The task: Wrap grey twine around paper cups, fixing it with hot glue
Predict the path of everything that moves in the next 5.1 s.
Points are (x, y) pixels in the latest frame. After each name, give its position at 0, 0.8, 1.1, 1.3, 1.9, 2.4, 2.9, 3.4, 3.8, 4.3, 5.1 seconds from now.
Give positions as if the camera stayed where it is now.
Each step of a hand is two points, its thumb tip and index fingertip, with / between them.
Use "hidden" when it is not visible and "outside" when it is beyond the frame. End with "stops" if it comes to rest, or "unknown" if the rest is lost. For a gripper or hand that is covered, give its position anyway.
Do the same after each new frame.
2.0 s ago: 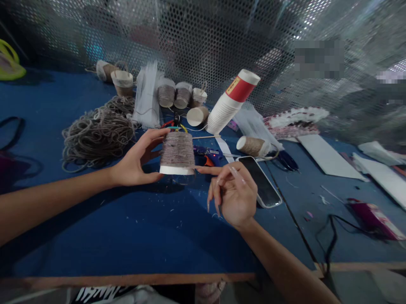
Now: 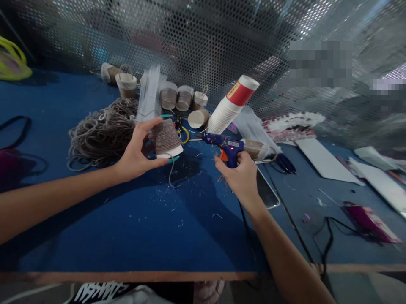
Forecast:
blue hot glue gun: (225, 145) (216, 154) (216, 154) (217, 154) (221, 153) (224, 151) (227, 150) (228, 150) (222, 148) (214, 152) (214, 152)
left hand: (177, 159)/(169, 120) (180, 163)/(172, 117) (179, 163)/(172, 118) (179, 163)/(172, 119) (178, 161)/(170, 120) (177, 162)/(169, 119) (176, 163)/(168, 117) (176, 165)/(168, 116) (174, 165)/(166, 115) (179, 162)/(172, 116) (181, 166)/(178, 122)
right hand: (219, 156)/(234, 159) (215, 166)/(230, 164) (216, 166)/(231, 164) (217, 166)/(232, 165) (220, 165)/(236, 164) (222, 163)/(236, 160) (225, 163)/(239, 159) (228, 162)/(241, 160) (222, 160)/(241, 161) (219, 166)/(225, 162) (210, 177)/(206, 178)

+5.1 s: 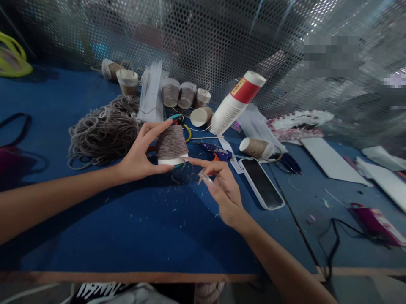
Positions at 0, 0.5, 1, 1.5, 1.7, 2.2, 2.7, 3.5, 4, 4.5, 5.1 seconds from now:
twine-wrapped paper cup: (173, 144) (172, 145) (174, 146) (175, 147) (175, 148) (177, 153) (182, 169) (179, 156) (177, 146) (174, 140) (174, 140)
blue hot glue gun: (217, 152) (217, 152) (217, 152) (217, 152) (217, 152) (217, 152) (217, 152) (220, 154) (222, 150) (232, 151) (231, 152)
left hand: (183, 166)/(180, 120) (183, 169)/(181, 121) (179, 170)/(177, 124) (179, 172)/(178, 127) (177, 174)/(177, 128) (174, 181)/(180, 130) (179, 195)/(194, 142) (181, 180)/(184, 131) (180, 170)/(177, 123) (179, 165)/(174, 117) (180, 165)/(174, 119)
right hand: (213, 177)/(209, 178) (233, 168)/(224, 171) (232, 162)/(222, 175) (227, 171)/(219, 180) (230, 163)/(220, 177) (194, 191)/(220, 151) (194, 187)/(216, 160) (219, 153)/(241, 153) (224, 159)/(234, 158) (227, 161)/(251, 162) (226, 163)/(246, 162)

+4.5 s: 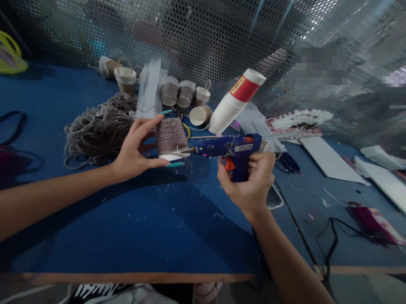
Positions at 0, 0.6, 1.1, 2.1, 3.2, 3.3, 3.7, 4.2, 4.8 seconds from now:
blue hot glue gun: (231, 149) (230, 151) (230, 151) (233, 150) (237, 151) (237, 151) (239, 150) (241, 148) (240, 145)
left hand: (178, 164)/(172, 116) (178, 164)/(172, 117) (178, 164)/(172, 117) (178, 163)/(170, 118) (177, 163)/(168, 119) (177, 162)/(167, 119) (175, 163)/(165, 118) stops
right hand: (225, 160)/(250, 161) (225, 162)/(245, 161) (226, 162)/(242, 159) (230, 161)/(246, 161) (232, 162)/(247, 160) (234, 162)/(248, 161) (236, 161)/(250, 161) (239, 161)/(252, 160) (240, 160)/(252, 158)

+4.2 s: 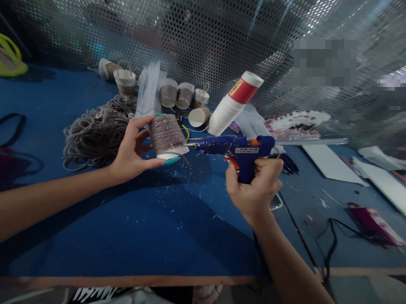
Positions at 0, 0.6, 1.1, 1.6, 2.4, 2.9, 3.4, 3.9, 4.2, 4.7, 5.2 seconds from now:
twine-wrapped paper cup: (168, 137) (168, 136) (169, 138) (172, 147) (174, 149) (175, 149) (175, 148) (184, 170) (184, 170) (185, 150) (187, 159)
blue hot glue gun: (239, 149) (239, 147) (226, 147) (213, 154) stops
left hand: (173, 163)/(164, 118) (174, 163)/(162, 118) (173, 164)/(165, 118) (179, 167)/(178, 124) (178, 171)/(178, 126) (175, 173)/(175, 130) (172, 175)/(173, 131) (174, 198)/(187, 150) (179, 196)/(191, 139) (179, 173)/(180, 136) (177, 178)/(198, 151)
right hand: (238, 162)/(251, 161) (239, 161)/(250, 159) (222, 156)/(240, 155) unknown

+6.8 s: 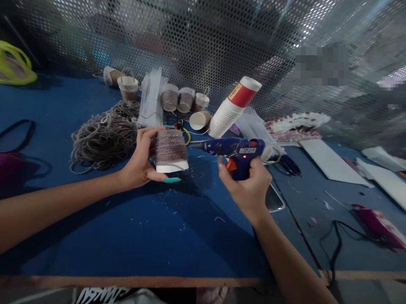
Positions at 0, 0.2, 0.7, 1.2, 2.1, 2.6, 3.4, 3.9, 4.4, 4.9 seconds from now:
blue hot glue gun: (236, 152) (229, 157) (226, 159) (226, 158) (231, 154) (213, 156) stops
left hand: (178, 182)/(173, 129) (180, 177)/(170, 127) (182, 172)/(168, 128) (183, 171)/(169, 128) (178, 169)/(163, 124) (185, 175)/(175, 130) (184, 177)/(177, 133) stops
right hand: (226, 160)/(239, 163) (222, 166)/(233, 169) (222, 167)/(230, 169) (224, 168)/(231, 170) (229, 164)/(236, 167) (223, 160)/(234, 156) (235, 161)/(223, 171) (224, 171)/(210, 174) (232, 164)/(218, 170) (225, 161)/(215, 170)

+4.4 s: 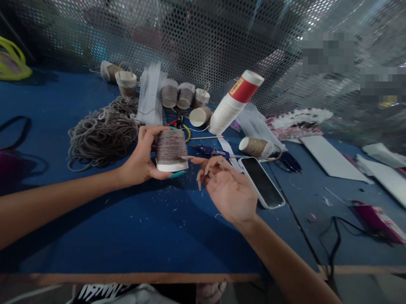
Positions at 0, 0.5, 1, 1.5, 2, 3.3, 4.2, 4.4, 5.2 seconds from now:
twine-wrapped paper cup: (172, 150) (172, 150) (179, 158) (176, 159) (177, 154) stops
bundle of grey twine: (103, 133) (103, 133) (103, 133) (85, 124) (105, 131) (107, 140) (103, 128) (102, 129) (97, 137)
strand of grey twine: hidden hidden hidden hidden hidden (149, 97) (190, 104) (191, 114) (157, 70)
left hand: (185, 176)/(178, 130) (185, 175)/(178, 130) (184, 180)/(196, 144) (148, 124)/(152, 117) (124, 99)/(131, 106) (141, 115)/(150, 107) (100, 110)/(100, 114) unknown
right hand: (233, 160)/(219, 167) (226, 157)/(216, 167) (208, 169)/(211, 159) (180, 169)/(198, 141) (188, 137)/(197, 117) (194, 63)/(185, 73) (315, 45)/(296, 70) (302, 27)/(283, 57) (174, 19)/(172, 55)

